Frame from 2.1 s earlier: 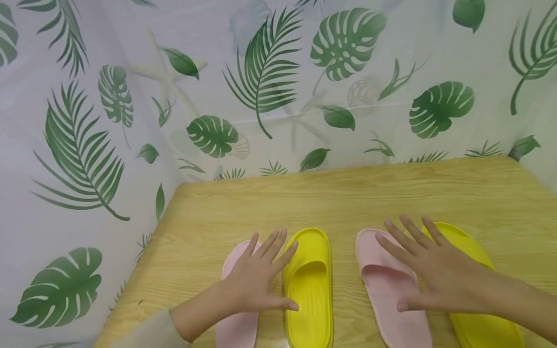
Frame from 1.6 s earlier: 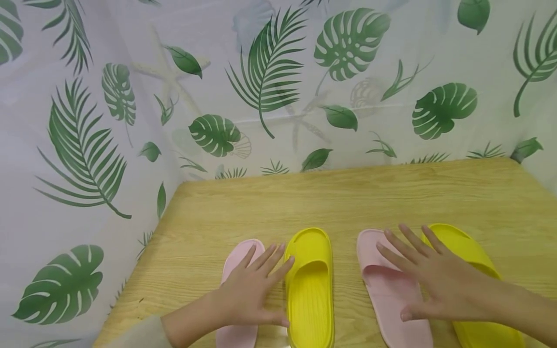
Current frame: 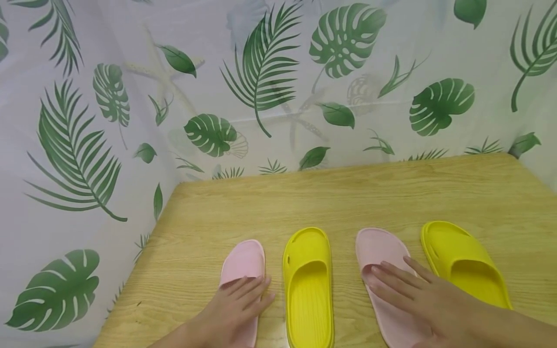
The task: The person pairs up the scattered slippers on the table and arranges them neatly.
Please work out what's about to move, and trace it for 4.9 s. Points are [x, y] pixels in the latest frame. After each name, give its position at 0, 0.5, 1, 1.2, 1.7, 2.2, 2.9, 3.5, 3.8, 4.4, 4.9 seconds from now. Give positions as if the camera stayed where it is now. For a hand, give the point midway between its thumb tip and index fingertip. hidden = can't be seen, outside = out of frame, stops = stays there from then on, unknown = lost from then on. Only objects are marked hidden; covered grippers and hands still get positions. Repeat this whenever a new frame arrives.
pink slipper: [391, 287] [391, 287] [391, 287] [390, 287] [390, 287] [390, 287] [390, 284] [387, 284] [387, 284] [386, 280] [386, 274]
left hand: [277, 309] [272, 320] [267, 328] [263, 327] [255, 331] [254, 334] [256, 332] [257, 330] [257, 330] [257, 327] [257, 325]
right hand: [385, 299] [385, 315] [387, 323] [389, 323] [392, 328] [393, 330] [394, 332] [392, 327] [390, 329] [390, 326] [390, 319]

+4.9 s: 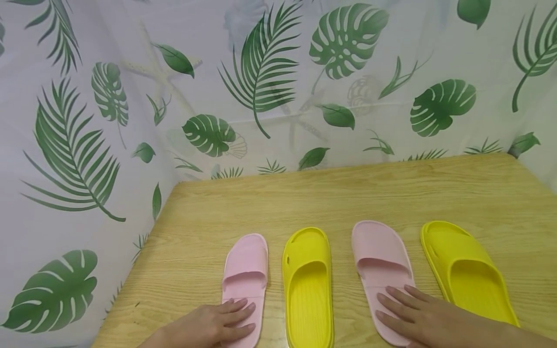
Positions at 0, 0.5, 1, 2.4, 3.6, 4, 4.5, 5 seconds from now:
pink slipper: [245, 289] [245, 287] [248, 287] [248, 283] [251, 279] [252, 278] hidden hidden
pink slipper: [385, 278] [382, 276] [382, 277] [378, 269] [376, 266] [375, 265] [374, 262] [374, 260]
left hand: [258, 327] [259, 325] [262, 324] [261, 318] [264, 314] [265, 313] unknown
right hand: [388, 321] [386, 319] [383, 313] [380, 304] [378, 300] [377, 299] [376, 296] [374, 293]

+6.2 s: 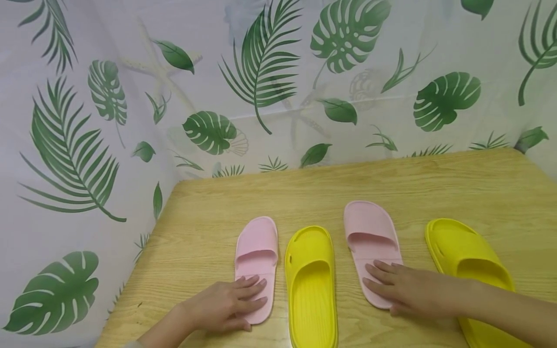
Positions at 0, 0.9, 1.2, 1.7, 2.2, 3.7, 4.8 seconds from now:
pink slipper: [256, 268] [257, 264] [258, 264] [258, 261] [258, 259] hidden [261, 252]
pink slipper: [373, 251] [371, 248] [370, 247] [370, 245] [369, 243] [367, 241] [364, 236]

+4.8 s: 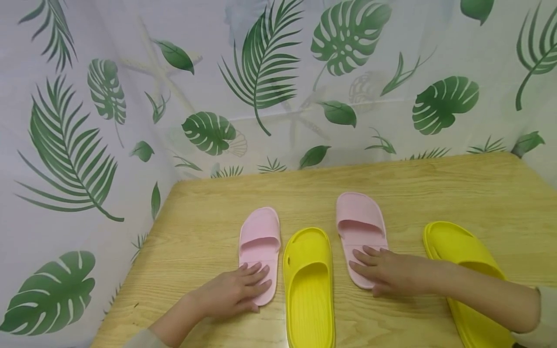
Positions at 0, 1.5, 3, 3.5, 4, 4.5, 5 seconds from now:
pink slipper: [259, 253] [262, 246] [264, 247] [264, 245] [266, 242] [266, 240] [267, 238]
pink slipper: [362, 238] [356, 230] [353, 230] [352, 228] [352, 226] stops
left hand: [275, 284] [278, 277] [280, 278] [281, 276] [281, 273] [282, 271] unknown
right hand: [361, 270] [356, 261] [355, 261] [354, 260] [354, 257] stops

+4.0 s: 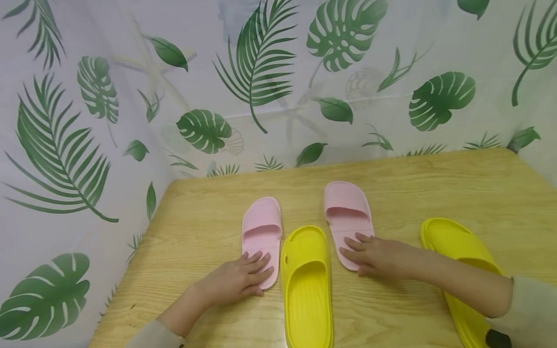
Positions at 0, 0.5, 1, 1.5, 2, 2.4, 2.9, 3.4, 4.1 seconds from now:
pink slipper: [262, 241] [263, 238] [263, 236] [263, 234] [264, 232] [264, 230] [265, 229] [265, 226] [265, 223]
pink slipper: [349, 223] [348, 222] [347, 221] [347, 220] [346, 219] [345, 217] [344, 216] [343, 214] [341, 212]
right hand: [351, 255] [350, 253] [349, 252] [348, 250] [347, 249] [347, 247] [345, 245] [345, 243] [343, 240]

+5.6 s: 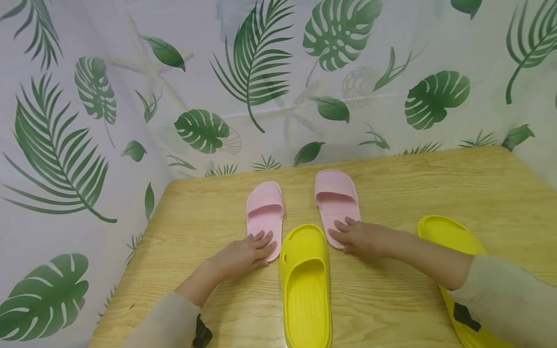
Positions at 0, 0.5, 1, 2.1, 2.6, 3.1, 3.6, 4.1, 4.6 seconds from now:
pink slipper: [265, 219] [265, 217] [267, 215] [270, 208] [272, 205] [275, 202] [277, 199] [279, 196] [281, 195]
pink slipper: [338, 208] [336, 206] [334, 203] [330, 199] [328, 196] [325, 193] [323, 192] [321, 191] [319, 190]
left hand: [282, 247] [282, 246] [282, 243] [286, 235] [288, 231] [291, 226] [293, 223] [295, 221] [297, 220]
right hand: [340, 236] [339, 234] [337, 231] [333, 225] [331, 222] [328, 218] unknown

